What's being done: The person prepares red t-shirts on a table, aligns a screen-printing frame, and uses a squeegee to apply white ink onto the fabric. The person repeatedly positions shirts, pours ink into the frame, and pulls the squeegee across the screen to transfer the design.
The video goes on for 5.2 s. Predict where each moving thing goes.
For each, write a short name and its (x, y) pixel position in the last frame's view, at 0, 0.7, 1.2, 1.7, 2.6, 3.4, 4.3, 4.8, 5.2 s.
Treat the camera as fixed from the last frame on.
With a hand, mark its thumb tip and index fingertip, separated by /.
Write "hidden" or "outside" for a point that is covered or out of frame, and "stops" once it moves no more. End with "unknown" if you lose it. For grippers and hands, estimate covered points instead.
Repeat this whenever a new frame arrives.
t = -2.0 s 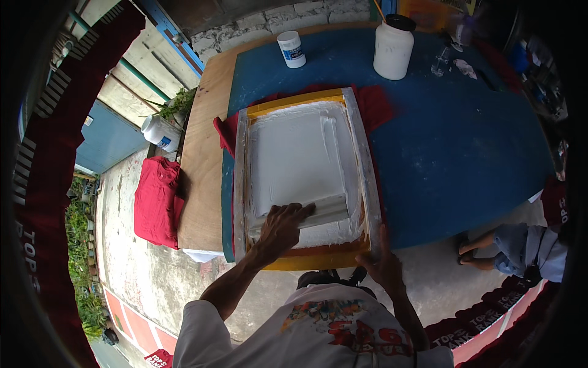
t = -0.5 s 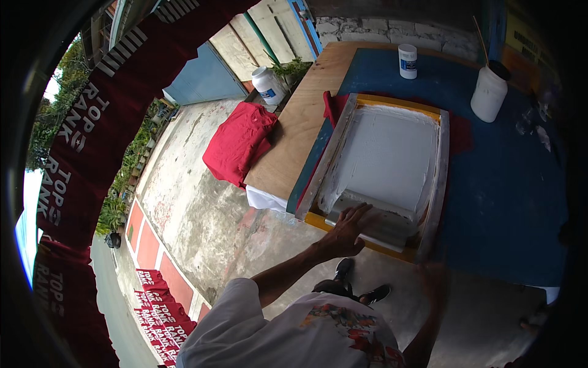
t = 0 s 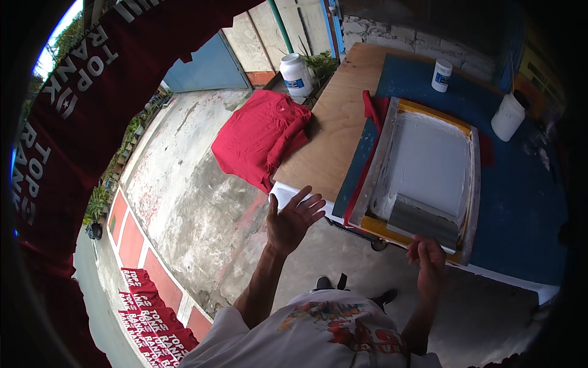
red t-shirt: (260, 136) (260, 136) (260, 136) (260, 136) (264, 136) (261, 134) (268, 238) (373, 300) (452, 311)
left hand: (272, 194)/(311, 187) (251, 188)/(269, 184) (293, 180)/(292, 194) (290, 183)/(284, 198) (254, 191)/(255, 186) (229, 203)/(229, 199) (268, 224)/(276, 224) (358, 269)/(360, 268) (452, 276)/(450, 272)
right hand: (419, 245)/(414, 238) (293, 175)/(298, 174) (315, 180)/(319, 182) (311, 184)/(316, 187) (304, 119)/(305, 121) (290, 117)/(293, 117) (255, 223)/(260, 227) (401, 326)/(396, 329) (451, 358)/(455, 354)

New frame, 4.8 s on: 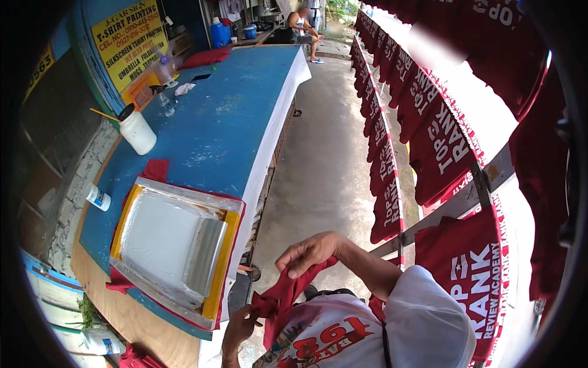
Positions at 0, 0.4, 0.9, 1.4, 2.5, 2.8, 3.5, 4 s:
red t-shirt: (285, 294) (285, 208) (282, 136) (279, 88) (217, 143) (214, 134) (223, 130) (216, 129)
left hand: (259, 312)/(260, 308) (242, 227)/(240, 229) (234, 154)/(233, 149) (238, 126)/(233, 131) (158, 153)/(154, 155) (205, 161)/(194, 168) (237, 183)/(240, 188) (210, 132)/(200, 132)
right hand: (288, 279)/(296, 279) (336, 187)/(333, 182) (330, 102)/(327, 104) (307, 48)/(309, 49) (193, 100)/(192, 97) (246, 100)/(247, 95) (274, 104)/(280, 103) (215, 132)/(205, 126)

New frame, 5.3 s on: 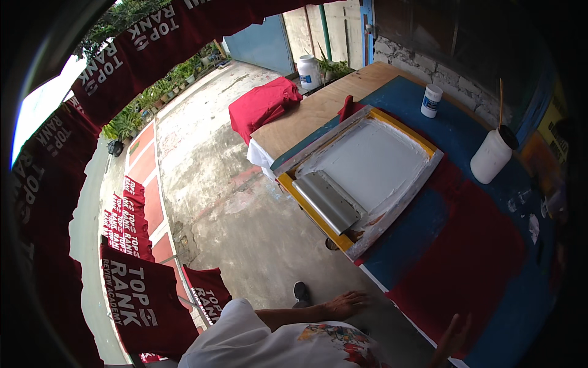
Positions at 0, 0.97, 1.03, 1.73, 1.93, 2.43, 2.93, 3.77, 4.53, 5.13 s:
red t-shirt: (262, 106) (268, 112) (269, 112) (218, 133) (219, 160) (246, 212) (243, 145) (271, 108) (268, 102) (268, 102)
black jar lid: (508, 137) (508, 137) (508, 137) (508, 137) (508, 137) (508, 137) (508, 137) (508, 137) (509, 139) (503, 189)
left hand: (357, 311)/(367, 301) (216, 249)/(217, 249) (216, 245)/(216, 245) (203, 140)/(210, 118) (207, 164)/(223, 157) (256, 216)/(257, 225) (231, 113)/(241, 114) (286, 100)/(283, 88) (301, 127)/(298, 111) (295, 148)/(291, 135)
right hand: (457, 316)/(469, 313) (303, 106)/(308, 104) (304, 107)/(308, 105) (198, 132)/(201, 139) (207, 145)/(207, 153) (258, 212)/(255, 213) (289, 238)/(289, 241) (375, 269)/(377, 276) (509, 152)/(513, 149) (504, 201)/(500, 202)

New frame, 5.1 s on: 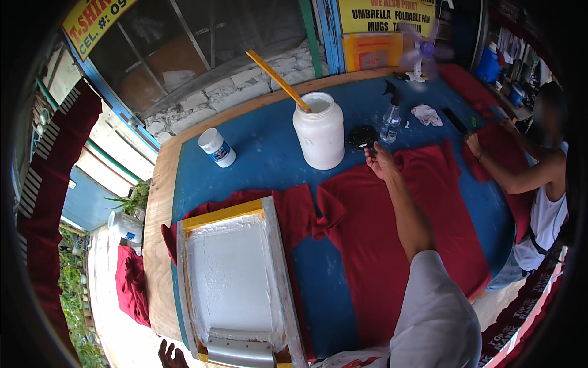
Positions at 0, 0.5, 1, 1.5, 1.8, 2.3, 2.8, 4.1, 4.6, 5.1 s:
black jar lid: (363, 138) (357, 149) stops
large white ink jar: (320, 133) (320, 133) (318, 133) (325, 128) (320, 127) (334, 249) (322, 284) (307, 300) (304, 299) (305, 295)
yellow ruler: (279, 81) (279, 81) (279, 81) (294, 71) (284, 79) (245, 216) (219, 310) (195, 334) (210, 322) (204, 321)
left hand: (177, 350)/(163, 341) (196, 349)/(183, 340) (284, 237)/(287, 233) (292, 144)/(299, 156) (276, 158)/(286, 164) (294, 283)/(306, 274) outside/(320, 352) (232, 326)/(240, 317) (243, 305)/(251, 297) (216, 302)/(226, 296)
right hand: (374, 141)/(372, 144) (367, 143)/(373, 139) (302, 125)/(330, 78) (315, 114)/(342, 78) (312, 123)/(341, 59) (324, 277)/(343, 188) (314, 313)/(336, 256) (285, 327)/(289, 294) (283, 322)/(286, 296) (285, 319)/(299, 287)

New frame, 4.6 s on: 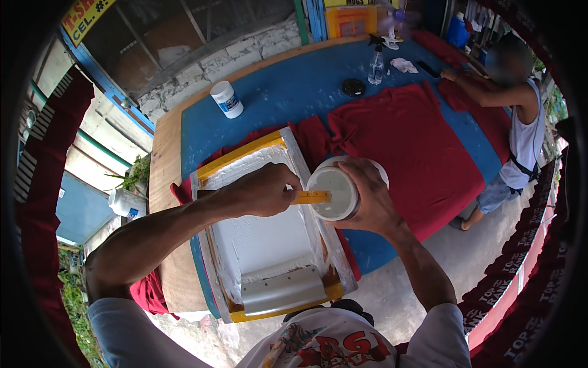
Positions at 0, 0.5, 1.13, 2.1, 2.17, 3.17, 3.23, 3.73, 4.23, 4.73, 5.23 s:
large white ink jar: (345, 190) (343, 185) (346, 177) (347, 173) (346, 172) (346, 175) (347, 175) (337, 176) (347, 179) stops
yellow ruler: (276, 197) (273, 194) (251, 194) (225, 189) (224, 190) (197, 209) (196, 209) (205, 187) (264, 167) (278, 159) (285, 173)
left hand: (295, 194)/(298, 192) (268, 194)/(273, 195) (203, 208)/(212, 204) (208, 200)/(207, 197) (208, 200)/(207, 197) (177, 223)/(178, 229) (174, 225)/(175, 232) (160, 204)/(159, 206) (283, 177)/(289, 173) (308, 169)/(293, 173) (296, 172)/(279, 180)
right hand: (330, 219)/(340, 164) (332, 212)/(347, 156) (336, 200)/(359, 140) (342, 189)/(366, 130) (342, 189)/(366, 130) (342, 191)/(367, 133) (342, 192)/(367, 134) (327, 198)/(352, 140) (324, 200)/(345, 147) (326, 204)/(348, 152) (327, 205)/(347, 154)

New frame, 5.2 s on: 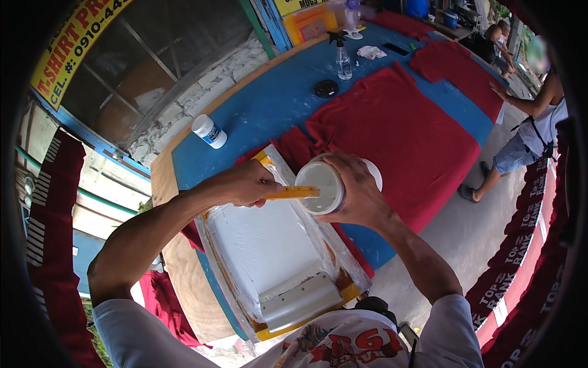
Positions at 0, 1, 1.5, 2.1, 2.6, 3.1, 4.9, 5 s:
yellow ruler: (271, 192) (221, 214) (212, 240) (209, 235) (192, 247) (190, 226) (263, 186) (263, 186)
left hand: (280, 189)/(268, 200) (180, 231)/(180, 247) (196, 255)/(195, 256) (196, 249)/(196, 250) (178, 263)/(178, 266) (160, 246)/(160, 255) (261, 184)/(248, 196) (256, 186)/(243, 198)
right hand: (319, 212)/(325, 159) (326, 193)/(343, 133) (334, 187)/(347, 129) (334, 186)/(344, 129) (332, 187)/(343, 130) (320, 199)/(333, 139) (311, 209)/(320, 155) (312, 208)/(321, 154)

